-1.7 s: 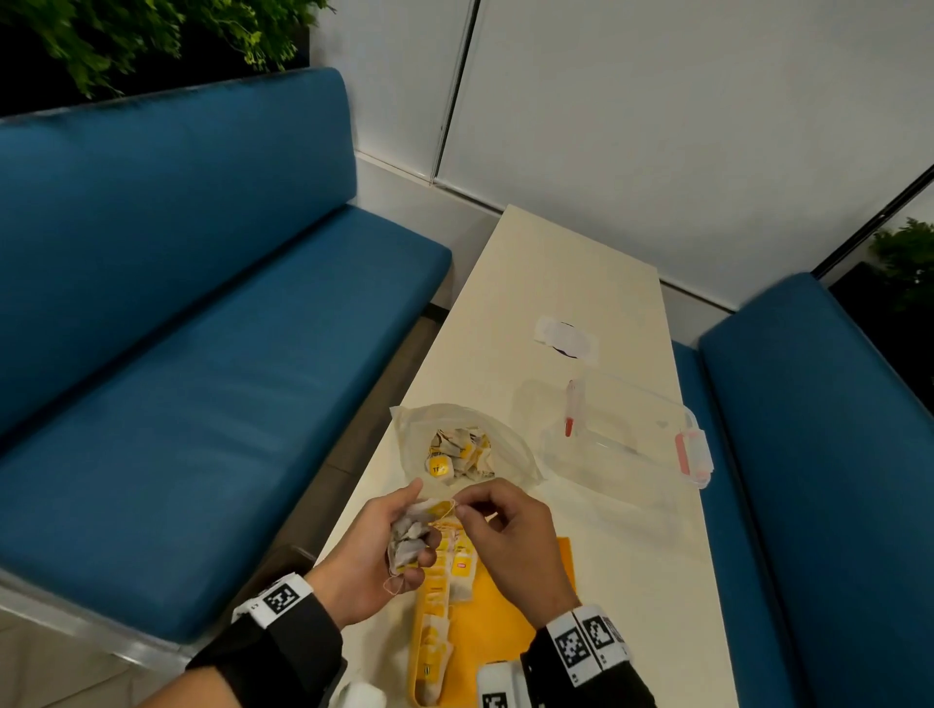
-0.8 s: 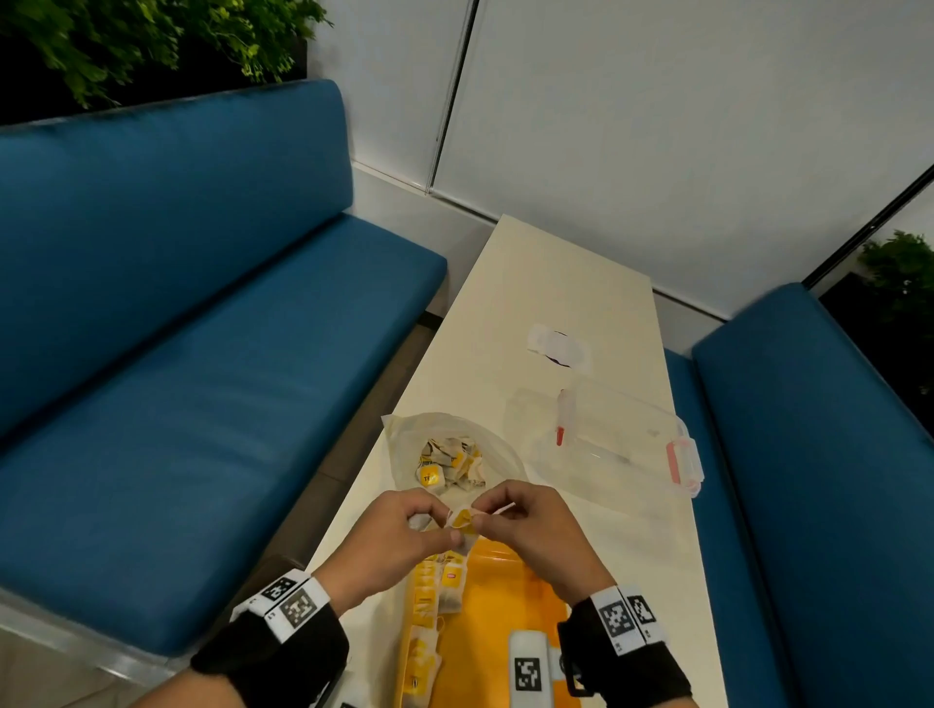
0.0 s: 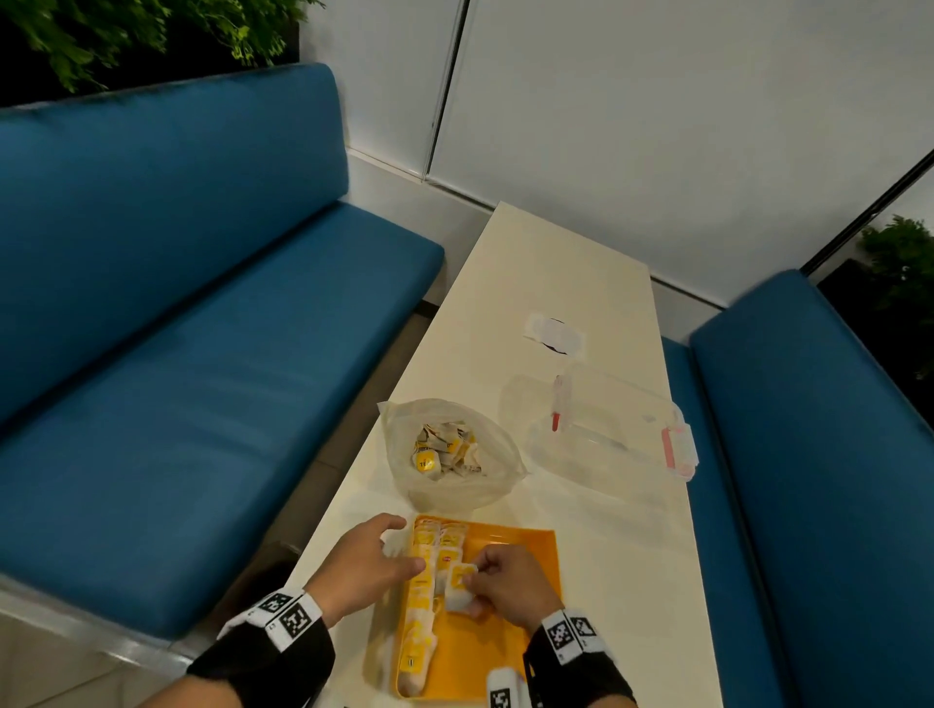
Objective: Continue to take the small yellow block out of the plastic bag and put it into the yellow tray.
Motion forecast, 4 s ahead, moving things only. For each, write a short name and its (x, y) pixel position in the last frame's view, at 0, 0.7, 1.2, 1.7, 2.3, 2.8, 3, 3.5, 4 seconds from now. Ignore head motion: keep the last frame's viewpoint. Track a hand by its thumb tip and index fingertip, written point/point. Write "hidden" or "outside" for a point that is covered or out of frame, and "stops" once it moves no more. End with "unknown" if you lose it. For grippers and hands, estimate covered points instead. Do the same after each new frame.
small yellow and white block: (461, 584) (445, 596) (444, 593) (446, 580) stops
small yellow and white block: hidden hidden hidden hidden hidden hidden (424, 501) (437, 498) (457, 492)
small bunch of yellow and white blocks: hidden hidden hidden (374, 555) (408, 513) (412, 505) (405, 512) (401, 522) (402, 524)
left hand: (427, 558)/(408, 516) (423, 562)/(410, 520) (426, 564)/(410, 520) (401, 515)/(412, 520) (426, 486)/(439, 487) (423, 484)/(442, 484) (423, 485)/(439, 478) (433, 482)/(446, 470) (423, 490)/(440, 483)
right hand: (463, 583)/(469, 581) (451, 581)/(455, 580) (451, 575)/(458, 568) (455, 555)/(463, 549) (412, 539)/(416, 506) (429, 520)/(427, 515) (439, 512)/(435, 505) (451, 502)/(460, 492) (478, 486)/(480, 492)

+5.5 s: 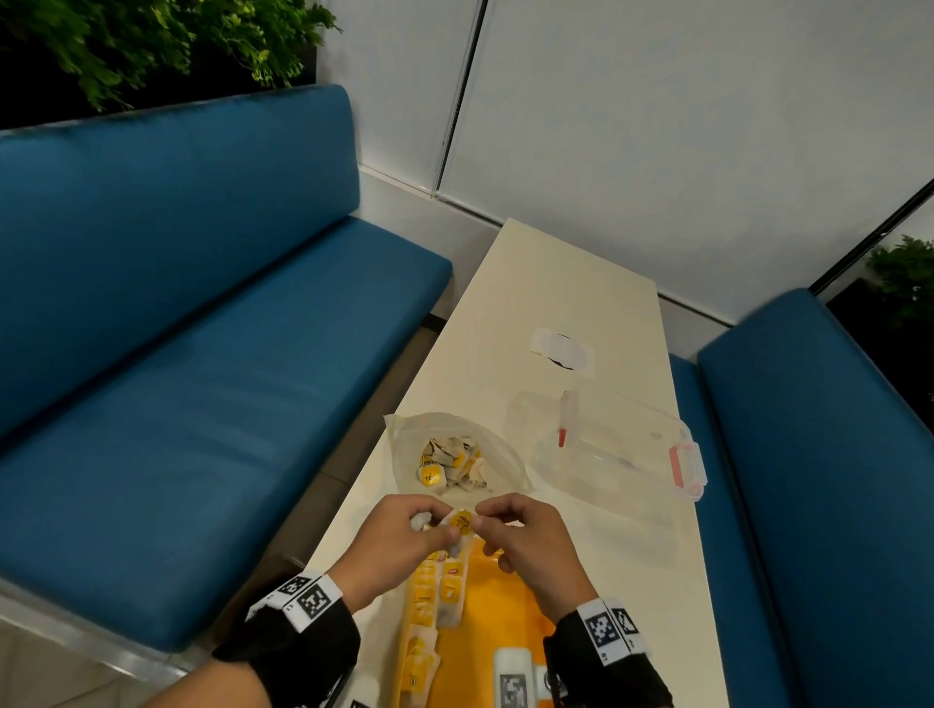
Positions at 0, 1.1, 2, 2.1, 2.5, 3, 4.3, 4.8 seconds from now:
small yellow and white block: (460, 523) (451, 629) (449, 616) stops
small yellow and white block: hidden hidden hidden hidden hidden (421, 553) (470, 544) (467, 539)
left hand: (459, 530)/(465, 528) (430, 569)/(413, 538) (429, 572)/(414, 542) (429, 573)/(414, 541) (426, 540)/(407, 547) (424, 509)/(439, 524) (432, 514)/(440, 504) (463, 543)/(462, 543)
right hand: (474, 519)/(476, 515) (457, 619)/(459, 621) (453, 598)/(458, 600) (452, 596)/(458, 599) (454, 589)/(467, 593) (438, 566)/(428, 533) (483, 544)/(491, 540) (475, 542)/(479, 542)

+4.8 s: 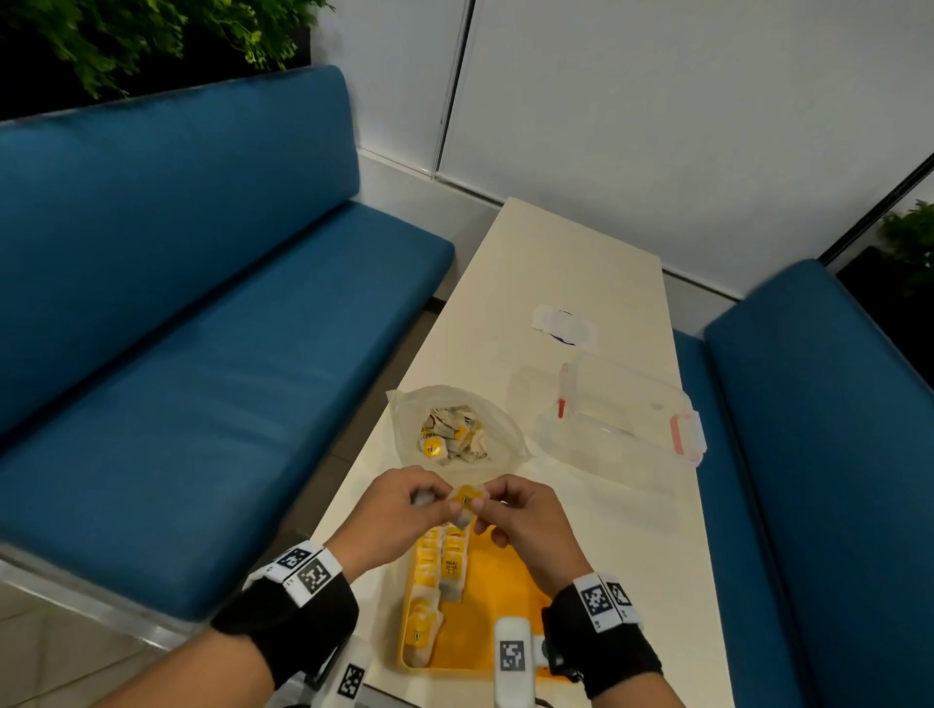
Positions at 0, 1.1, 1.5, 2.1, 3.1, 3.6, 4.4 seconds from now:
small yellow and white block: (466, 501) (452, 597) (450, 596) hidden (450, 595) stops
small yellow and white block: hidden hidden hidden (406, 533) (460, 532) (457, 519) (464, 546)
left hand: (461, 505)/(460, 505) (428, 548)/(417, 518) (430, 548)/(417, 517) (404, 527)/(421, 507) (416, 493)/(424, 496) (461, 537)/(457, 532) (438, 543)/(429, 522)
right hand: (473, 504)/(478, 504) (460, 588)/(467, 582) (452, 589)/(462, 581) (431, 548)/(426, 530) (472, 522)/(476, 518) (469, 520)/(468, 497) (477, 535)/(483, 538)

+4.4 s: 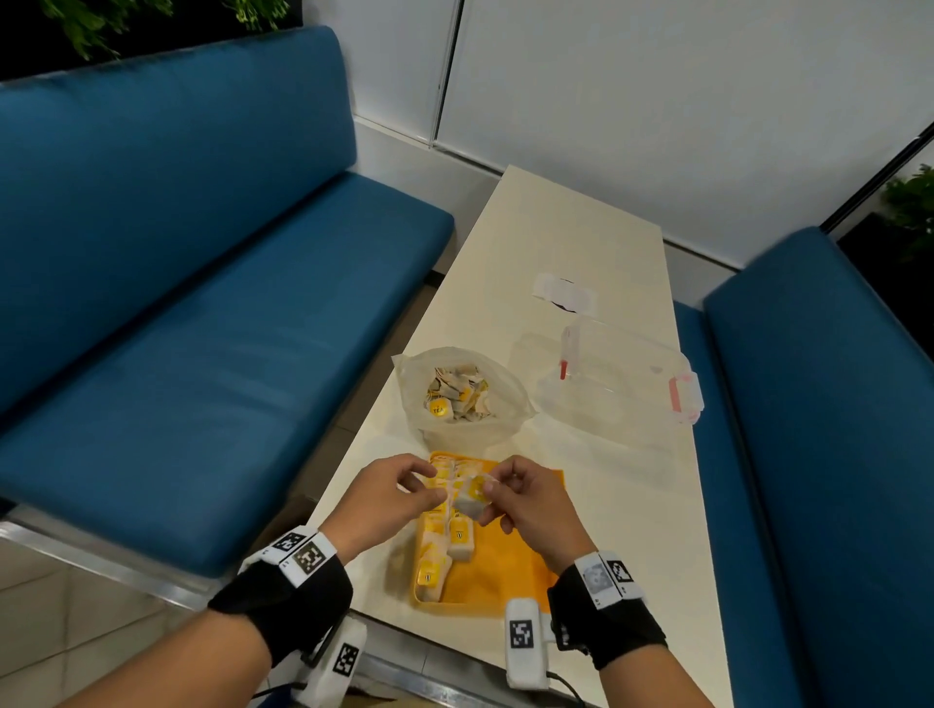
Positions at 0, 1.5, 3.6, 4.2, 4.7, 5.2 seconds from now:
small yellow and white block: (473, 493) (459, 548) stops
small yellow and white block: hidden hidden hidden hidden (477, 370) (475, 398)
large bunch of yellow and white blocks: hidden (465, 383) (478, 412) (476, 388) (444, 360) (441, 394)
left hand: (448, 491)/(439, 473) (441, 393)/(458, 366) (467, 407)/(467, 414) (459, 381)/(485, 375) (459, 345)/(464, 343) (449, 379)/(463, 383)
right hand: (484, 484)/(490, 487) (518, 381)/(516, 384) (512, 396)/(507, 396) (527, 384)/(525, 384) (513, 384)/(526, 365) (473, 399)/(471, 390)

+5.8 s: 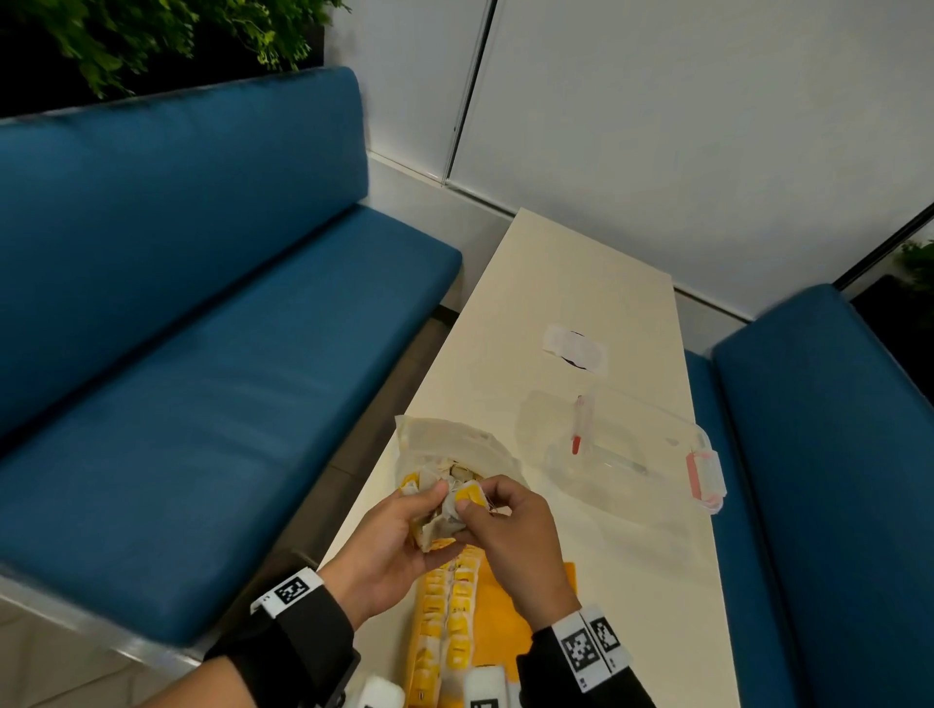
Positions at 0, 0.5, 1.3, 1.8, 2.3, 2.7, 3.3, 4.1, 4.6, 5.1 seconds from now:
small yellow and white block: (468, 499) (464, 508) (479, 549) (495, 616) (485, 673) (461, 692) (457, 682) (453, 677) stops
large bunch of yellow and white blocks: (433, 514) (423, 528) (401, 548) (398, 564) (406, 565) (423, 570) (432, 572) (429, 569) (433, 552) (435, 545)
left hand: (451, 483)/(465, 483) (435, 501)/(449, 505) (419, 522)/(428, 519) (415, 538)/(422, 539) (423, 541)/(426, 538) (442, 544)/(446, 547) (448, 551)/(453, 551) (446, 552)/(451, 548) (454, 531)/(459, 535) (455, 524)/(460, 528)
right hand: (461, 500)/(458, 499) (458, 508)/(459, 505) (486, 540)/(498, 537) (497, 622)/(518, 606) (489, 664)/(503, 649) (464, 685)/(476, 670) (457, 679)/(461, 667) (442, 689)/(453, 670) (455, 599)/(444, 580) (456, 599)/(464, 588)

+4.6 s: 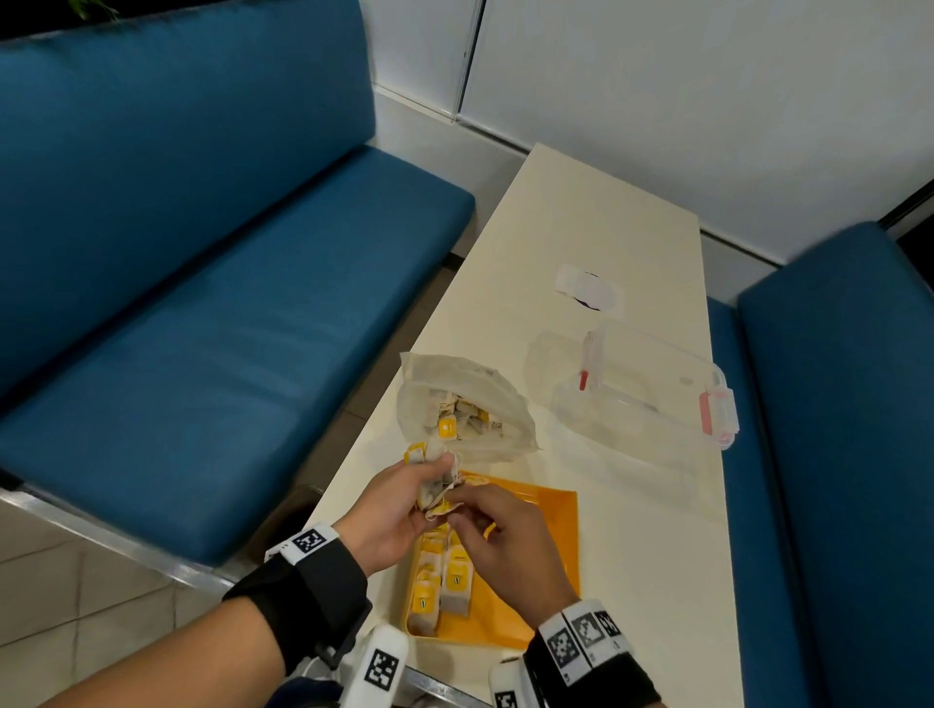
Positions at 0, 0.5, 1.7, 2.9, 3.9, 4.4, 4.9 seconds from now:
small yellow and white block: (442, 505) (455, 509) (498, 555) (460, 604) (453, 602) stops
large bunch of yellow and white blocks: (433, 476) (435, 470) (419, 485) (427, 495) stops
left hand: (454, 456)/(460, 462) (454, 449)/(461, 455) (437, 469)/(439, 464) (445, 482)/(449, 477) (445, 484)/(447, 480) (445, 485)/(447, 481) (444, 475)/(455, 477)
right hand: (452, 517)/(442, 499) (455, 518)/(461, 508) (498, 558)/(472, 541) (462, 594)/(452, 589) (461, 611)/(471, 591) (460, 601)/(476, 576) (479, 521)/(472, 485)

